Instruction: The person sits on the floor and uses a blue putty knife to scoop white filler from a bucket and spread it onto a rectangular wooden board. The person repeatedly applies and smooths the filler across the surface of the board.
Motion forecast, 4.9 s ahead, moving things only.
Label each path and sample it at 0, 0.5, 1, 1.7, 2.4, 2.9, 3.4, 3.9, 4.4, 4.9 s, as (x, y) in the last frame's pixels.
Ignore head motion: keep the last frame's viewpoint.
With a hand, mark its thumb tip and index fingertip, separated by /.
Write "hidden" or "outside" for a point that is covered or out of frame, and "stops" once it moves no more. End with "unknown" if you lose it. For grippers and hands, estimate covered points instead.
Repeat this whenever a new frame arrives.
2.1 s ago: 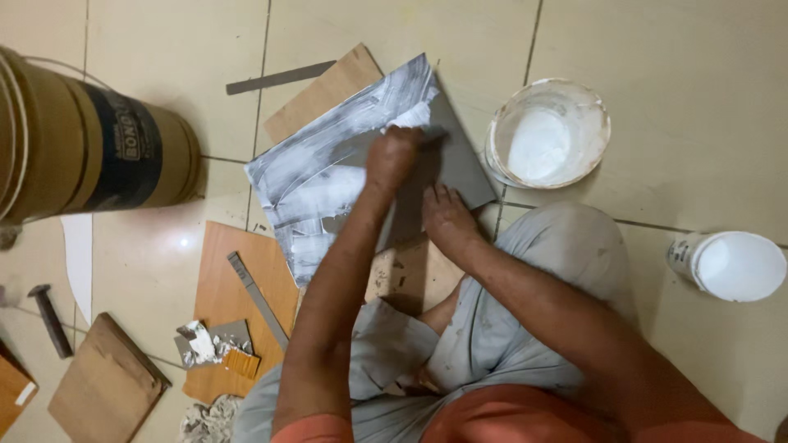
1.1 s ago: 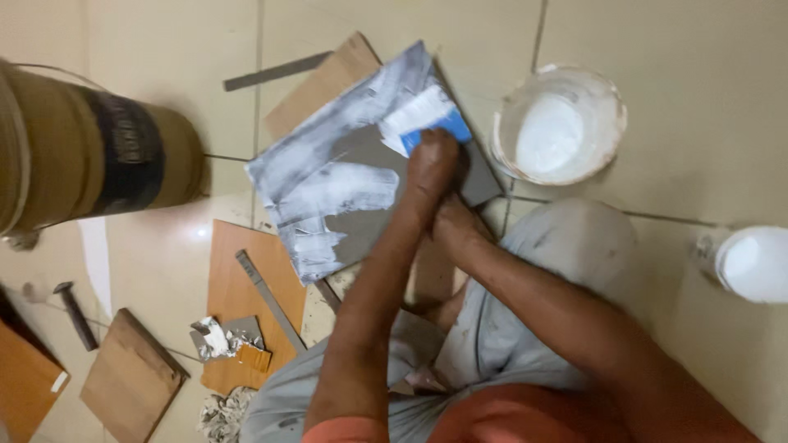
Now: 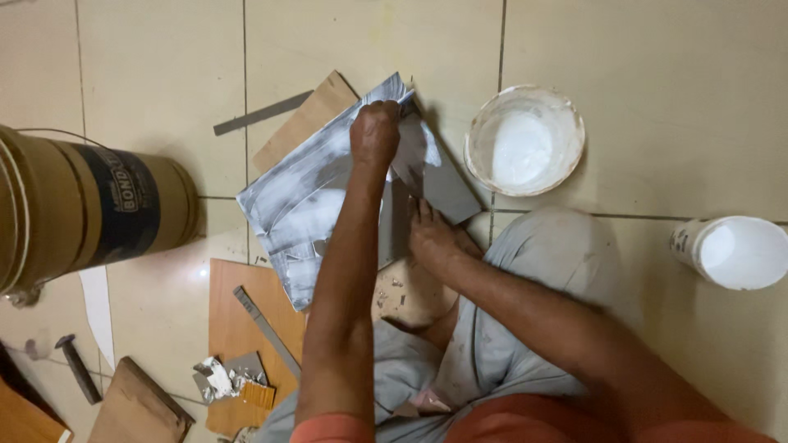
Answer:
blue putty knife: (401, 101) (402, 108) (391, 119) (340, 152) (288, 189) (399, 144) (295, 189) (405, 150) (328, 155) (343, 160)
left hand: (392, 111)/(397, 109) (397, 106)/(405, 103) (389, 111)/(384, 117) (338, 137)/(329, 148) (292, 187)/(291, 192) (391, 144)/(394, 146) (292, 185)/(290, 186) (403, 154)/(404, 146) (324, 151)/(324, 148) (341, 168)/(342, 167)
right hand: (419, 238)/(414, 210) (421, 239)/(416, 214) (419, 245)/(412, 214) (419, 233)/(416, 210) (433, 227)/(421, 207) (435, 223)/(424, 202) (436, 221)/(425, 205) (435, 215)/(427, 199) (440, 220)/(426, 202) (439, 213)/(426, 195)

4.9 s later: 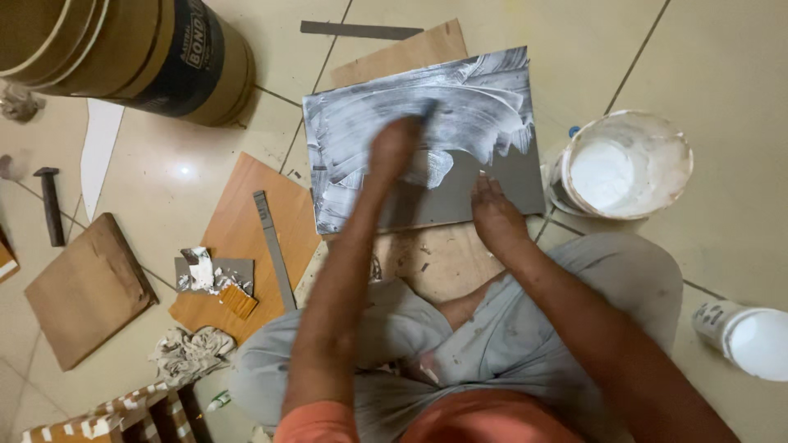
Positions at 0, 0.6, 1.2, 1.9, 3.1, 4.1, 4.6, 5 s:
blue putty knife: (425, 113) (452, 195) (381, 194) (378, 202) (441, 239) (390, 240) (380, 212) (433, 191)
left hand: (420, 120)/(419, 121) (444, 196)/(440, 196) (368, 207)/(371, 201) (368, 212)/(366, 212) (428, 257)/(427, 246) (391, 246)/(386, 239) (376, 216)/(375, 215) (434, 202)/(432, 200)
right hand: (485, 206)/(479, 183) (479, 200)/(478, 190) (486, 203)/(483, 191) (485, 223)/(481, 193) (482, 210)/(482, 192) (478, 210)/(483, 181) (482, 206)/(487, 197) (483, 219)/(485, 200)

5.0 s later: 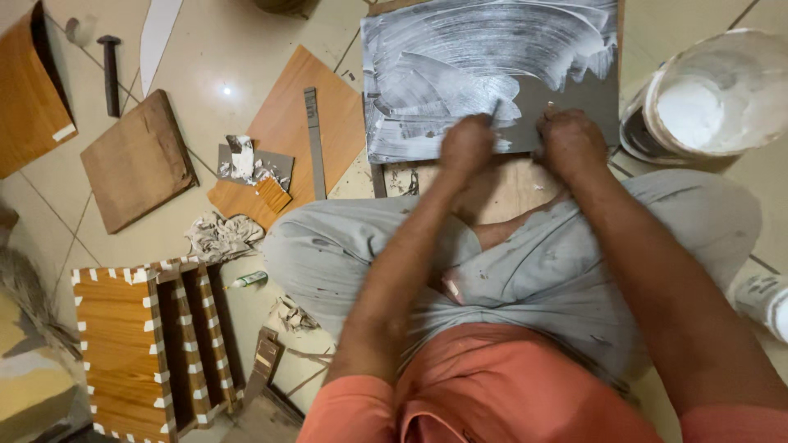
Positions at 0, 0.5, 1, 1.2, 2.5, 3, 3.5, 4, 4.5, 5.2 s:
blue putty knife: (491, 113) (452, 108) (401, 105) (383, 122) (455, 107) (785, 303) outside (775, 224) (730, 144) (679, 65)
white filler bucket: (704, 98) (704, 98) (704, 98) (704, 98) outside outside (746, 252) (768, 249) (784, 232) (769, 157)
left hand: (490, 125)/(488, 124) (453, 124)/(450, 127) (406, 115)/(400, 111) (385, 124)/(378, 129) (444, 116)/(437, 117) (702, 316)/(704, 304) (764, 230)/(779, 221) (725, 241)/(733, 217) (704, 187)/(699, 156) (657, 99)/(655, 64)
right hand: (537, 154)/(544, 133) (537, 155)/(544, 135) (541, 147)/(550, 127) (564, 130)/(598, 99) outside outside outside outside outside outside

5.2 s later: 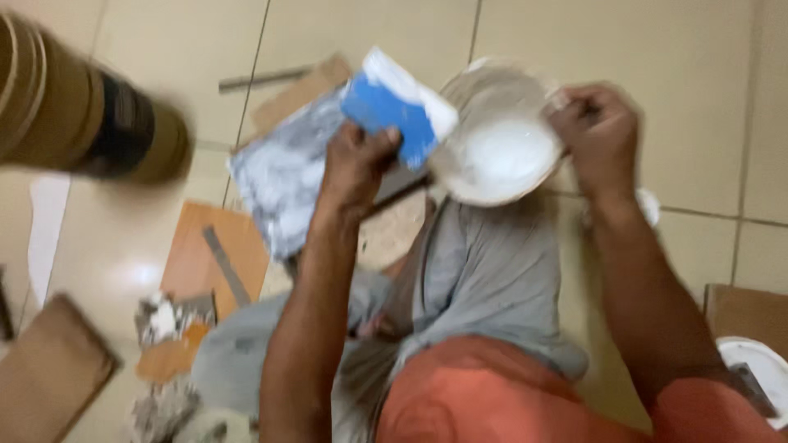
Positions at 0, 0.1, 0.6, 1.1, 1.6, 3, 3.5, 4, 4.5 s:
blue putty knife: (396, 108) (366, 107) (363, 156) (389, 177) (388, 196) (388, 220) (340, 198) (321, 229) (334, 223)
white filler bucket: (495, 133) (528, 115) (580, 123) (574, 126) stops
left hand: (395, 129)/(389, 112) (361, 132)/(358, 123) (365, 161)/(367, 154) (390, 192)/(391, 193) (387, 208)/(387, 209) (381, 239)/(384, 232) (338, 212)/(329, 210) (319, 238)/(314, 239) (331, 230)/(327, 232)
right hand: (552, 118)/(563, 108) (595, 105)/(603, 100) (637, 117)/(625, 123) (561, 176)/(583, 151) (432, 160)/(431, 138) (415, 171)/(434, 159) (417, 179)/(436, 164) (422, 172)/(441, 178) (420, 181)/(439, 180)

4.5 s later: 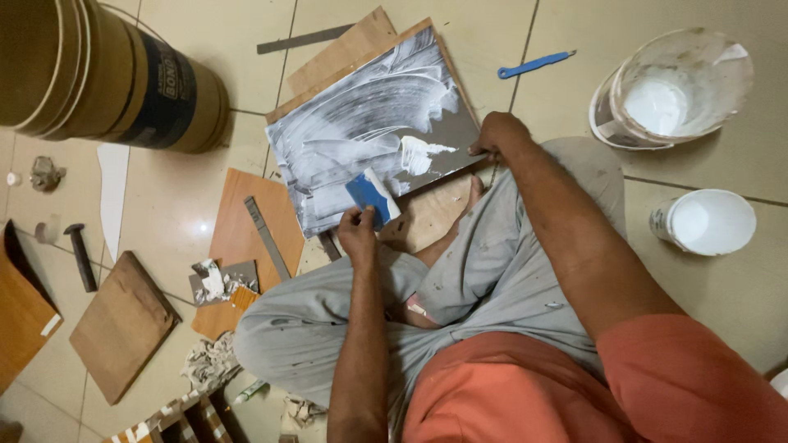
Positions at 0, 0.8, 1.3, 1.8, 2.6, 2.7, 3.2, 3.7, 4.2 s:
blue putty knife: (373, 198) (383, 183) (373, 140) (431, 127) (431, 108) (450, 96) (405, 104) (421, 158) (397, 163)
left hand: (369, 206)/(366, 207) (376, 192)/(371, 190) (368, 144)/(361, 144) (427, 123)/(425, 121) (434, 100)/(425, 107) (455, 86)/(446, 94) (406, 98)/(393, 109) (423, 174)/(428, 168) (384, 161)/(388, 155)
right hand: (468, 155)/(489, 154) (471, 149)/(492, 141) (467, 159)/(483, 142) (465, 158)/(476, 144) (458, 158)/(468, 150) (458, 159)/(468, 150) (460, 156)/(472, 145) (464, 150)/(480, 161) (467, 151)/(482, 163)

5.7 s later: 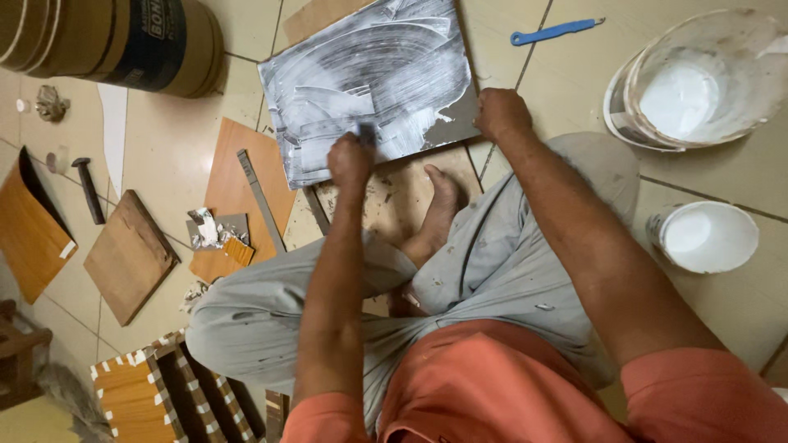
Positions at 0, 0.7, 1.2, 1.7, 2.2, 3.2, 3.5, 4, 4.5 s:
blue putty knife: (366, 135) (377, 96) (338, 128) (430, 107) (472, 81) (700, 74) (640, 43) (418, 75) (430, 84)
left hand: (368, 136)/(359, 137) (383, 104)/(376, 99) (338, 127)/(340, 133) (434, 103)/(421, 117) (475, 81)/(465, 78) (648, 78)/(667, 63) (622, 69)/(621, 57) (419, 90)/(414, 89) (429, 95)/(424, 91)
right hand: (470, 122)/(478, 106) (481, 105)/(479, 98) (480, 109)/(476, 104) (483, 98)/(482, 87) (486, 86)/(490, 91) (673, 147)/outside (659, 153)/(773, 113) (542, 109)/(549, 85) (490, 93)/(488, 84)

